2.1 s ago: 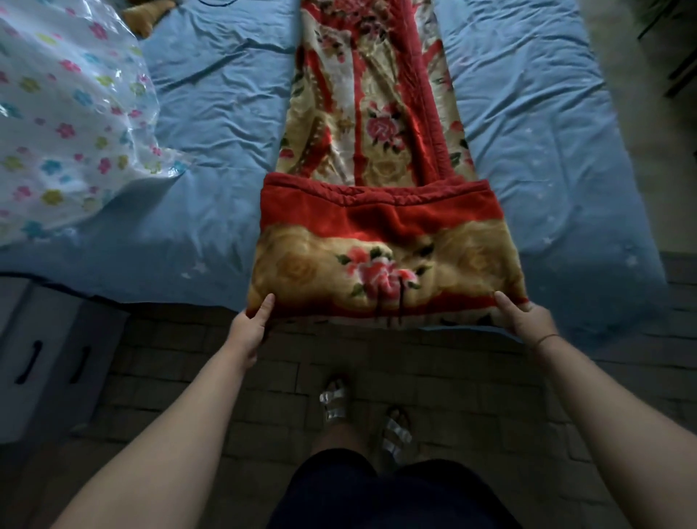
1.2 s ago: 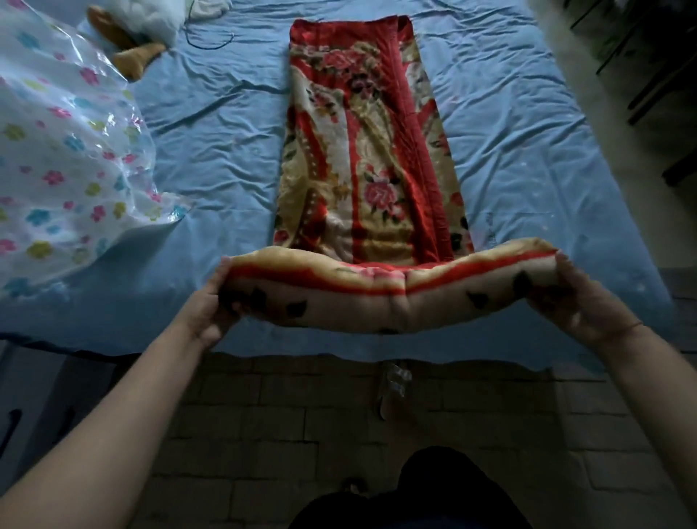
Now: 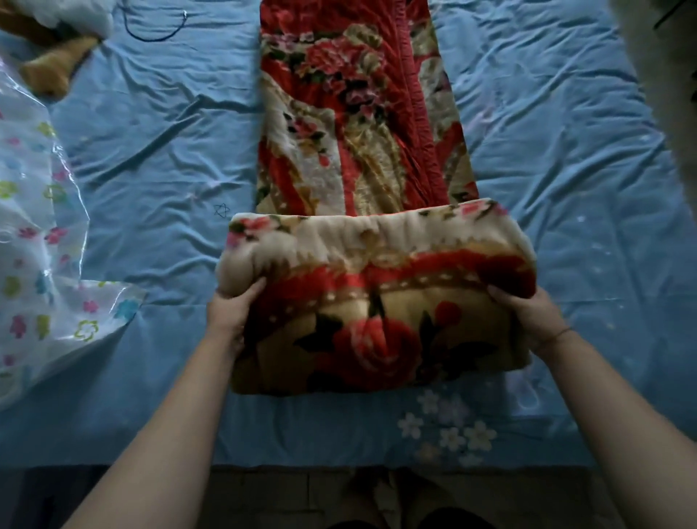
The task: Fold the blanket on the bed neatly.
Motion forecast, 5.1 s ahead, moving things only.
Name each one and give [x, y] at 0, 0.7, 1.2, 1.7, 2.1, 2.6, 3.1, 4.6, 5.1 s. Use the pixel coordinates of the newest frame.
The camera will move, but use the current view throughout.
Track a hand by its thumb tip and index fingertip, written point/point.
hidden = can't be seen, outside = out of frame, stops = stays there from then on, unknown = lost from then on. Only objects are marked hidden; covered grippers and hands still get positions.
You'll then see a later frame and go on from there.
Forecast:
red and beige floral blanket: [372, 235] [370, 255] [378, 280] [412, 442] outside [391, 360] [366, 240] [371, 283] [387, 448]
left hand: [267, 283]/[257, 281] [261, 375]/[256, 382] [257, 414]/[259, 415] outside outside [160, 296]/[163, 312] [328, 300]/[297, 255] [253, 380]/[249, 391] outside
right hand: [478, 294]/[485, 282] [498, 354]/[498, 356] [525, 385]/[521, 386] outside outside [673, 257]/[636, 275] [406, 303]/[437, 249] [495, 380]/[502, 370] outside

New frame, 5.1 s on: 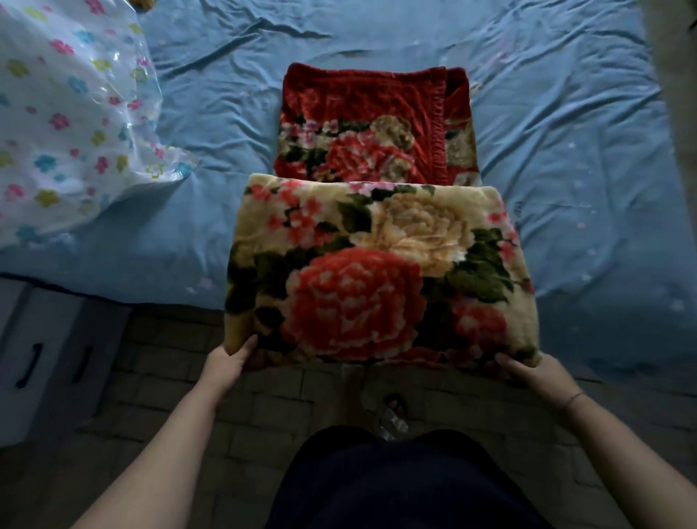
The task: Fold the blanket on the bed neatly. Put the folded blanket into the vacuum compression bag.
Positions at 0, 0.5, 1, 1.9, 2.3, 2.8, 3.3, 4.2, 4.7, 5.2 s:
red and beige floral blanket: [379, 240] [380, 233] [391, 136] [387, 149] [377, 148] [416, 200] [410, 207] [396, 172] stops
flower-print vacuum compression bag: [71, 120] [71, 120] [71, 120] [71, 120] [71, 120] [71, 120] [71, 120] [71, 120] [87, 130] [127, 104]
left hand: [259, 335]/[254, 344] [233, 249]/[223, 259] outside [325, 99]/[289, 74] [295, 127]/[282, 141] [321, 124]/[303, 139] [370, 154]/[345, 127] [139, 175]/[119, 168] [104, 196]/[86, 182] [159, 160]/[147, 137]
right hand: [491, 356]/[497, 361] [531, 268]/[521, 282] outside/[498, 0] [430, 113]/[473, 96] [453, 142]/[458, 160] [459, 231]/[466, 251] [444, 179]/[490, 153] [206, 147]/[219, 157] [157, 154]/[143, 168] [220, 44]/[221, 53]

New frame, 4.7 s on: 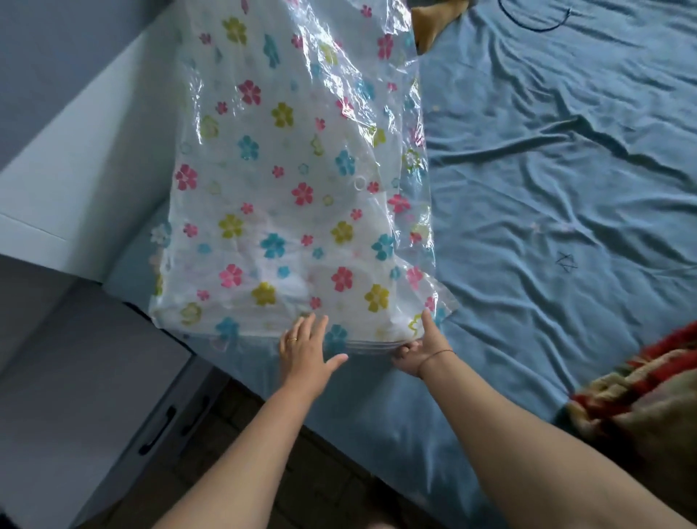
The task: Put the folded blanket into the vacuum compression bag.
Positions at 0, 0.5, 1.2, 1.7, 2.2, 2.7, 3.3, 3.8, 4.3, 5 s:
red and beige floral blanket: [648, 414] [648, 414] [648, 414] [648, 414] [648, 414] [648, 414] [648, 414] outside [686, 483] [646, 457]
flower-print vacuum compression bag: [300, 175] [390, 148] [446, 164] [463, 152] [494, 155] [481, 157] [496, 157] [563, 152] [694, 199] [684, 180]
left hand: [345, 346]/[322, 308] [423, 316]/[415, 274] [529, 335]/[516, 302] [562, 230]/[539, 238] outside [582, 341]/[554, 280] [565, 51]/[533, 70] [668, 151]/[617, 170] [693, 208]/[652, 229] [653, 182]/[622, 192]
right hand: [421, 303]/[400, 320] [611, 218]/[611, 235] [563, 284]/[566, 295] [560, 283]/[563, 291] [614, 268]/[603, 287] [588, 272]/[554, 280] [582, 306]/[569, 311] outside outside outside

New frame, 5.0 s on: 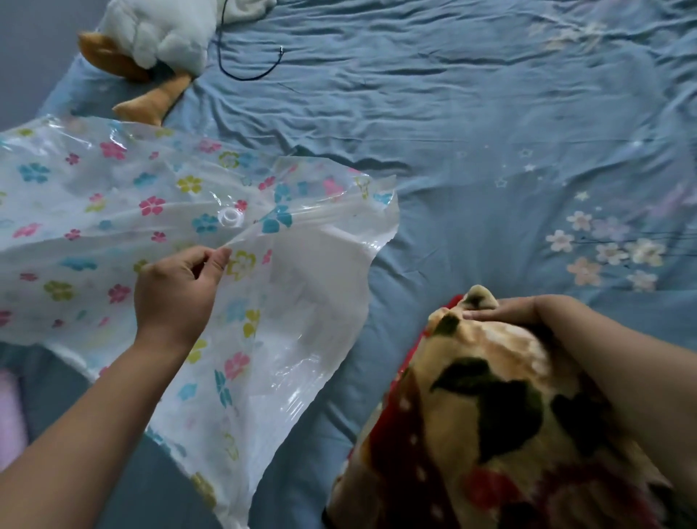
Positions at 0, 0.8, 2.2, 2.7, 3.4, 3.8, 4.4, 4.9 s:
red and beige floral blanket: [506, 436] outside outside outside [503, 492] [498, 506] [491, 515] [466, 485]
flower-print vacuum compression bag: [180, 262] [95, 369] [38, 435] [119, 414] [197, 348] [243, 315] [260, 323] [431, 250]
left hand: [225, 246]/[223, 258] [233, 374]/[237, 386] [342, 446]/[318, 475] [454, 517]/outside [441, 514]/[402, 444] outside/[446, 511] outside [387, 462]/[342, 398]
right hand: [459, 319]/[461, 322] [668, 462]/[573, 377] [391, 448]/[396, 370] [458, 376]/[439, 321] [577, 328]/[551, 307] [605, 365]/[575, 330] [600, 410]/[574, 373] [591, 520]/[576, 520]

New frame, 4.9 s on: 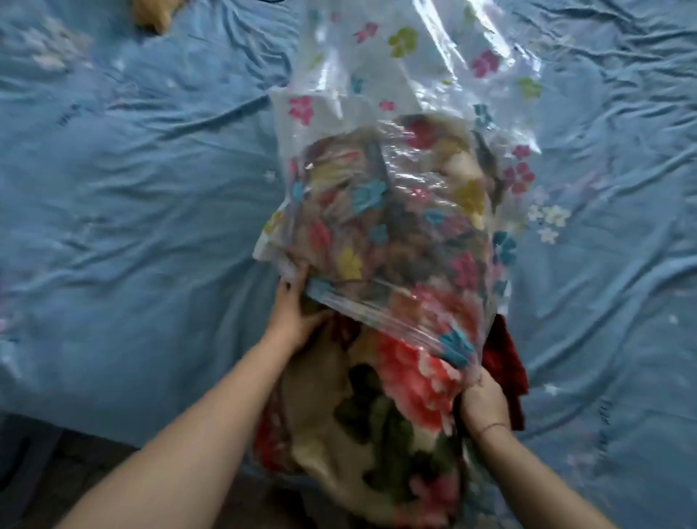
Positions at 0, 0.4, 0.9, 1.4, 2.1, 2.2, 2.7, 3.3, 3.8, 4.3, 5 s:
red and beige floral blanket: [387, 316] [403, 309] [396, 307] [388, 311] [476, 287] [498, 284] [609, 362] [645, 393] [641, 390] outside outside
flower-print vacuum compression bag: [397, 153] [443, 127] [422, 130] [393, 151] [452, 103] [472, 91] [595, 131] [669, 151] [679, 134] outside outside
left hand: [331, 314]/[304, 267] [321, 254]/[312, 204] [292, 290]/[300, 285] [304, 305]/[279, 316] [437, 263]/[417, 271] [472, 262]/[452, 268] [563, 352]/[553, 313] [631, 374]/[622, 284] [649, 400]/[609, 298] outside [601, 255]/[591, 232]
right hand: [466, 360]/[458, 370] [539, 325]/[562, 301] [460, 299]/[459, 267] [401, 344]/[440, 306] [436, 271]/[528, 238] [484, 273]/[566, 205] [647, 343]/[677, 307] outside [680, 347]/outside outside outside

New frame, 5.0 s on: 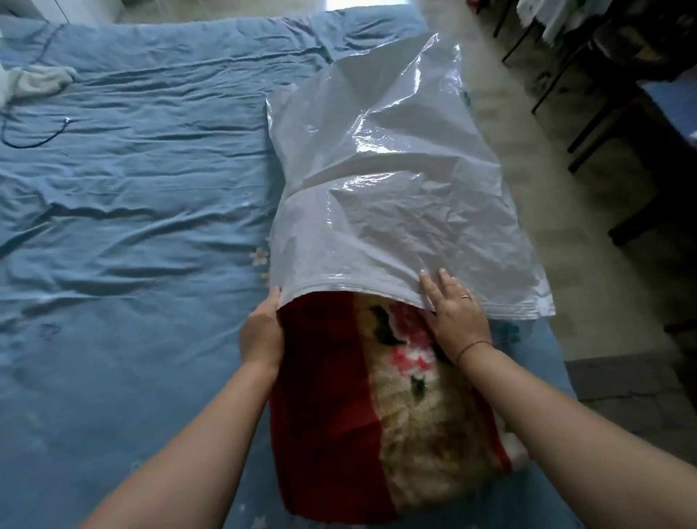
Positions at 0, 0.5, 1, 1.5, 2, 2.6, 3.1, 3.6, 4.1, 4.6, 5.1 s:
red and beige floral blanket: [387, 360] [387, 360] [387, 360] [430, 511] [401, 527] [150, 510] outside [15, 492] [27, 512] outside [44, 507]
flower-print vacuum compression bag: [392, 191] [362, 252] [345, 274] [351, 271] [333, 291] [22, 414] outside outside [24, 407] [4, 451] [29, 430]
left hand: [279, 302]/[275, 281] [289, 458]/[296, 424] [276, 515]/[283, 461] [406, 482]/[375, 410] [362, 500]/[329, 429] outside outside outside outside outside outside
right hand: [428, 305]/[425, 270] [506, 434]/[482, 401] [492, 467]/[469, 431] [498, 407]/[551, 391] [472, 449]/[474, 448] outside outside outside/[126, 494] outside outside outside

